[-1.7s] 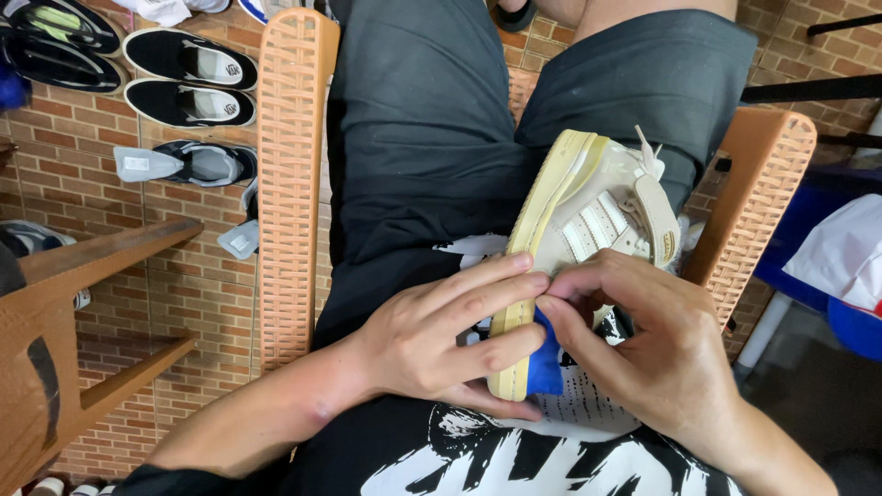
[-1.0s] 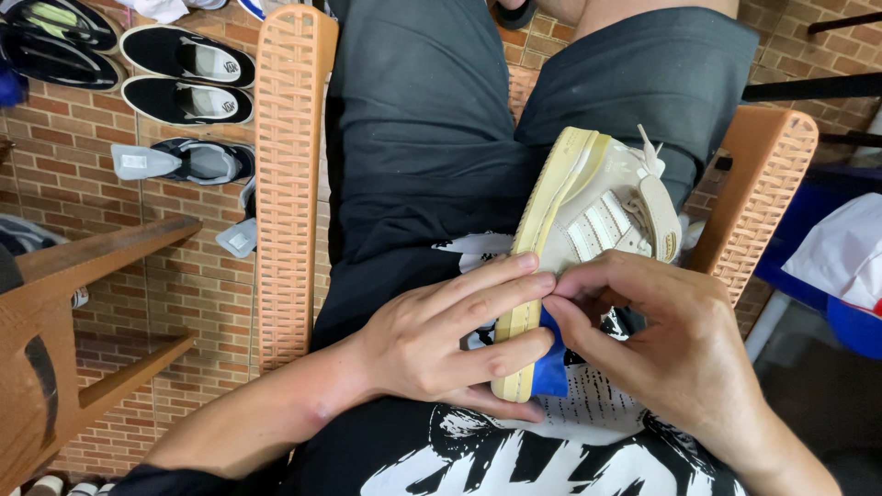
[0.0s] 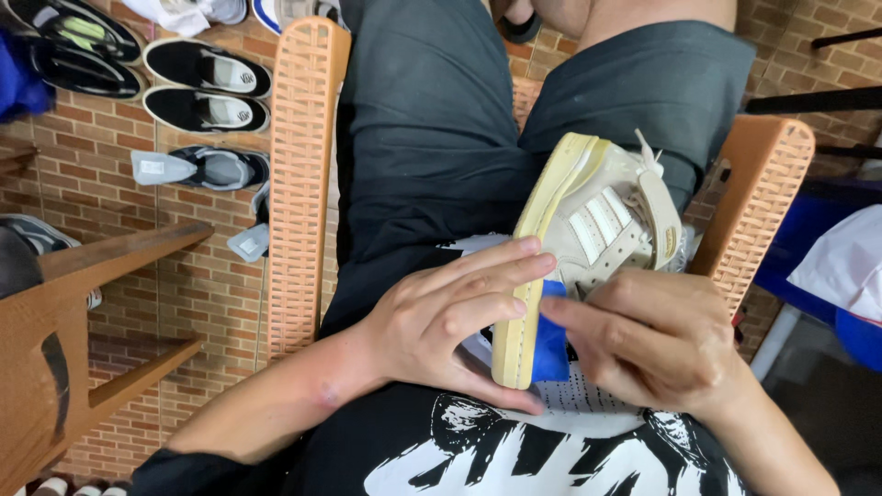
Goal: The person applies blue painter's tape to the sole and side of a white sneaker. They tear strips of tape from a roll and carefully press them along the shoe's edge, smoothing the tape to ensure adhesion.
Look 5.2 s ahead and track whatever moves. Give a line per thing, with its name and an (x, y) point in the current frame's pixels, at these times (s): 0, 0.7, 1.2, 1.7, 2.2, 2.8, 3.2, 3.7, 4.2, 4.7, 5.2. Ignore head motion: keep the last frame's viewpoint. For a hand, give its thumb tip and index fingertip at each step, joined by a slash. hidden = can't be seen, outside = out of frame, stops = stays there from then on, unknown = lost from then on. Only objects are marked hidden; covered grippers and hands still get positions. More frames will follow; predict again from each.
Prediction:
white and beige sneaker with blue-taped toe: (583, 255) (597, 254) (527, 160) (551, 178) (562, 178) (569, 176) (570, 159) (542, 172) (540, 176) (511, 225) (462, 208)
left hand: (549, 423)/(513, 305) (560, 417)/(534, 291) (515, 269)/(433, 147) (518, 287)/(530, 216) (579, 276)/(538, 242) (556, 363)/(622, 272) (576, 363)/(654, 291) (566, 151)/(542, 79) (581, 155)/(583, 55) (549, 137)/(571, 68) (461, 139)/(437, 79)
right hand: (577, 317)/(545, 302) (643, 390)/(622, 332) (524, 291)/(538, 248) (548, 275)/(613, 203) (559, 271)/(603, 247) (551, 292)/(594, 266) (638, 193)/(653, 162) (640, 89)/(644, 88) (592, 63)/(575, 60) (544, 89)/(581, 108) (568, 336)/(591, 224)

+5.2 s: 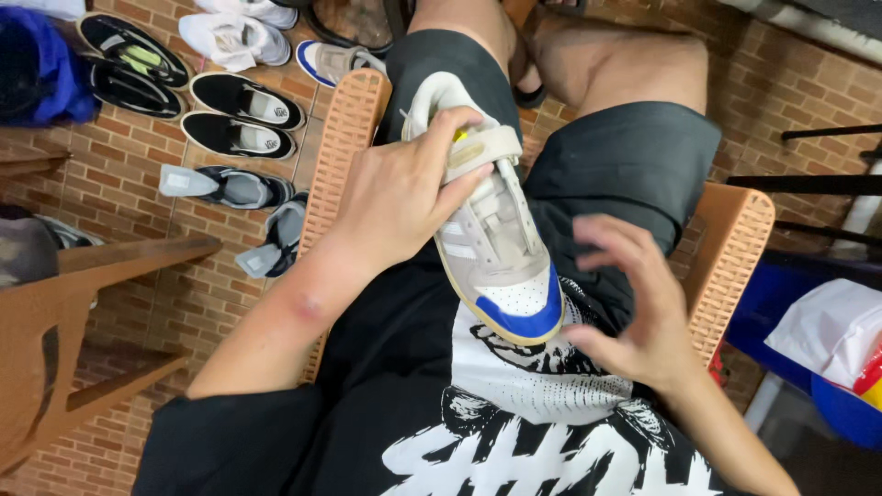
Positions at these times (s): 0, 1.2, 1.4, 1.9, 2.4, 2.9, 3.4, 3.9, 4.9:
white and beige sneaker with blue-taped toe: (485, 218) (491, 194) (487, 193) (541, 172) (630, 142) (592, 161) (573, 175) (552, 181) (553, 283)
left hand: (489, 166)/(476, 121) (546, 146)/(518, 96) (550, 141)/(514, 104) (513, 83)/(482, 14) (492, 181)/(494, 78) (516, 257)/(542, 163) (479, 264)/(495, 182) (519, 273)/(520, 272) (482, 379)/(527, 239)
right hand: (564, 320)/(584, 235) (493, 285)/(517, 192) (497, 287)/(549, 182) (590, 273)/(649, 211) (725, 152)/(716, 76) (709, 60)/(631, 36) (672, 73)/(601, 63) (642, 70)/(569, 77) (573, 328)/(569, 290)

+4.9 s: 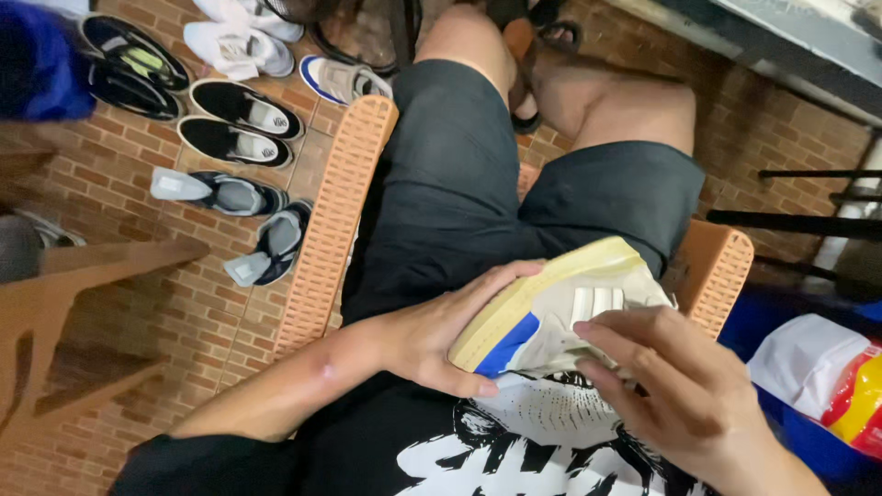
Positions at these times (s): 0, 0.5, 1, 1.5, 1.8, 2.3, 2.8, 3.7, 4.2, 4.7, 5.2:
white and beige sneaker with blue-taped toe: (565, 310) (557, 285) (574, 279) (576, 275) (565, 279) (570, 272) (579, 265) (579, 257) (580, 255) (581, 253) (585, 249)
left hand: (496, 400)/(539, 267) (510, 425)/(531, 262) (525, 417)/(541, 258) (528, 411)/(543, 252) (525, 409)/(533, 248) (530, 357)/(532, 241) (530, 349)/(543, 240) (528, 339)/(543, 241) unknown
right hand: (582, 353)/(580, 317) (550, 322)/(547, 305) (556, 323)/(556, 316) (560, 327)/(561, 327) (562, 330)/(566, 322) (555, 332)/(585, 267) (563, 330)/(555, 318) (550, 317)/(555, 308) (546, 314)/(548, 303) (542, 313)/(546, 302) (549, 306)/(545, 301)

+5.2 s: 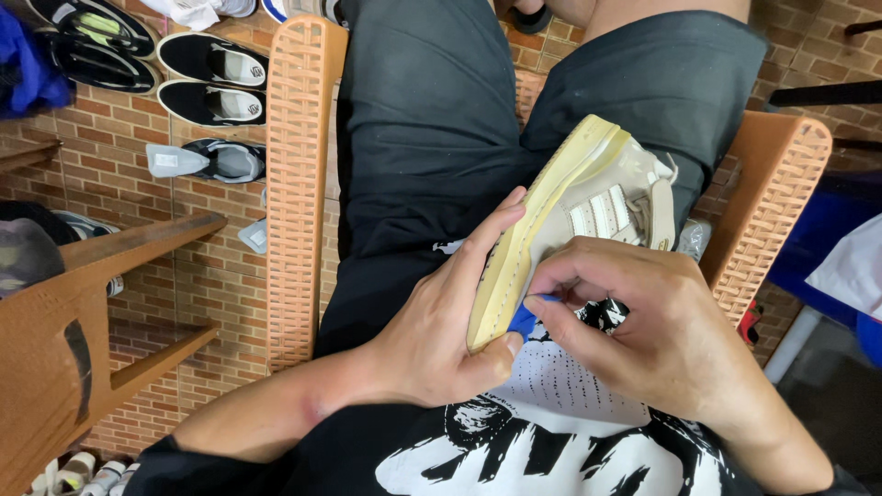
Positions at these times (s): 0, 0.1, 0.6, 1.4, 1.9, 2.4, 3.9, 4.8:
white and beige sneaker with blue-taped toe: (579, 220) (578, 221) (574, 216) (572, 213) (567, 210) (570, 212) (569, 204) (577, 217)
left hand: (509, 338)/(514, 208) (513, 336)/(513, 209) (513, 327)/(510, 209) (498, 316)/(505, 205) (498, 317)/(502, 209) (499, 316)/(505, 211) (507, 297)/(505, 213) (499, 284)/(506, 211)
right hand: (527, 309)/(522, 300) (525, 303)/(518, 296) (514, 300)/(521, 299) (522, 298)/(511, 271) (520, 284)/(517, 277) (518, 290)/(514, 276) (523, 284)/(535, 254) (545, 292)/(526, 276)

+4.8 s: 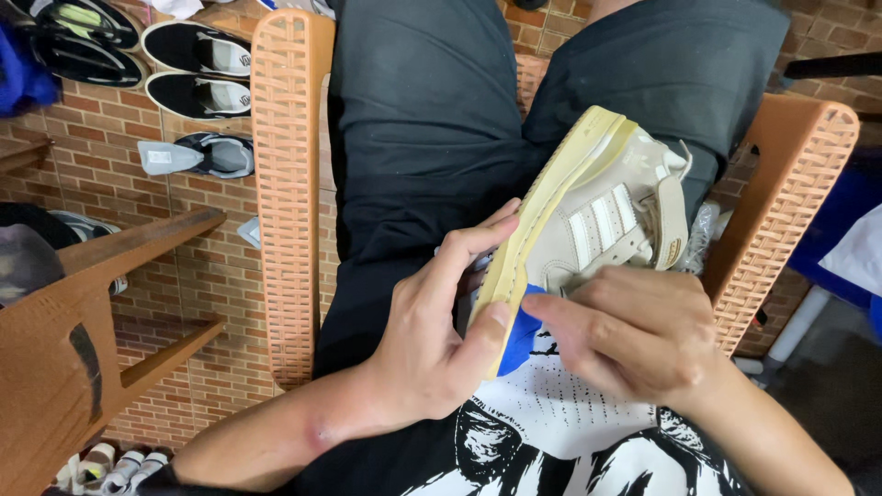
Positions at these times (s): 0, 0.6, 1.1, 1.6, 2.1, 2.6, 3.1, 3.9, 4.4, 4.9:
white and beige sneaker with blue-taped toe: (588, 231) (574, 232) (561, 227) (565, 226) (551, 221) (554, 208) (573, 212) (553, 182) (493, 131) (511, 138)
left hand: (504, 304)/(511, 224) (475, 294)/(498, 221) (460, 277)/(479, 214) (460, 276)/(479, 208) (437, 259)/(458, 202) (438, 260)/(453, 205) (475, 281)/(482, 206) (501, 331)/(458, 197) (491, 279)/(507, 244) (418, 178)/(475, 26)
right hand: (554, 311)/(533, 292) (510, 339)/(523, 356) (522, 338)/(494, 328) (553, 303)/(521, 285) (528, 350)/(478, 335) (525, 371)/(480, 336) (546, 345)/(518, 258) (566, 225)/(559, 194) (533, 169)/(528, 103) (508, 214)/(515, 67)

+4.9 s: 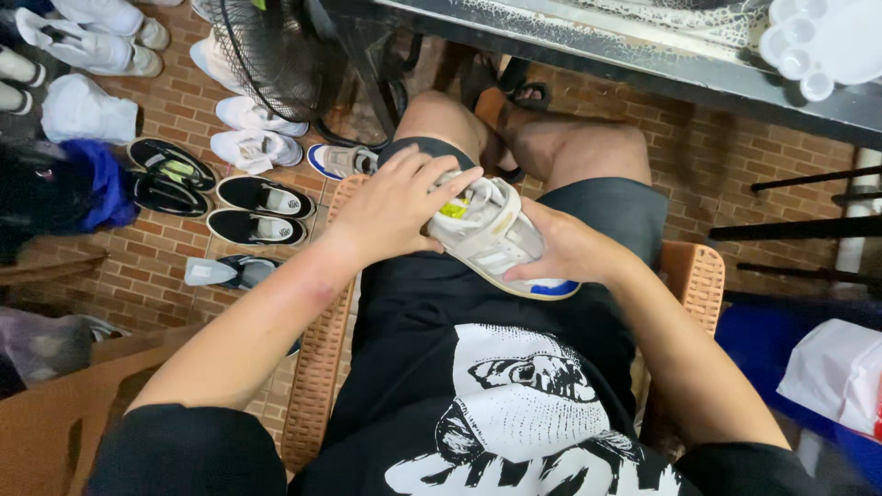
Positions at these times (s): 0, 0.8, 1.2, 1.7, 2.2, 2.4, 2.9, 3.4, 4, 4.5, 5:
white and beige sneaker with blue-taped toe: (496, 241) (506, 272) (510, 277) stops
roll of blue painter's tape: hidden hidden outside outside outside (512, 128) (535, 251) (529, 258) (532, 268) (532, 273) (563, 291)
left hand: (436, 263)/(476, 177) (461, 303)/(480, 194) (542, 312)/(570, 217) (567, 303)/(627, 311) (415, 33)/(410, 9) (511, 175)/(499, 147) (553, 285)/(535, 225) (547, 290)/(523, 239) (549, 297)/(528, 244) (557, 301)/(548, 251) (566, 319)/(568, 286)
right hand: (496, 284)/(498, 200) (576, 252)/(550, 223) (587, 241)/(560, 215) (577, 241)/(564, 214) (589, 227)/(586, 196) (599, 233)/(608, 208) (570, 278)/(569, 275) (588, 266)/(578, 278) (587, 281)/(581, 294) (614, 268)/(609, 284) (708, 243)/(692, 266)

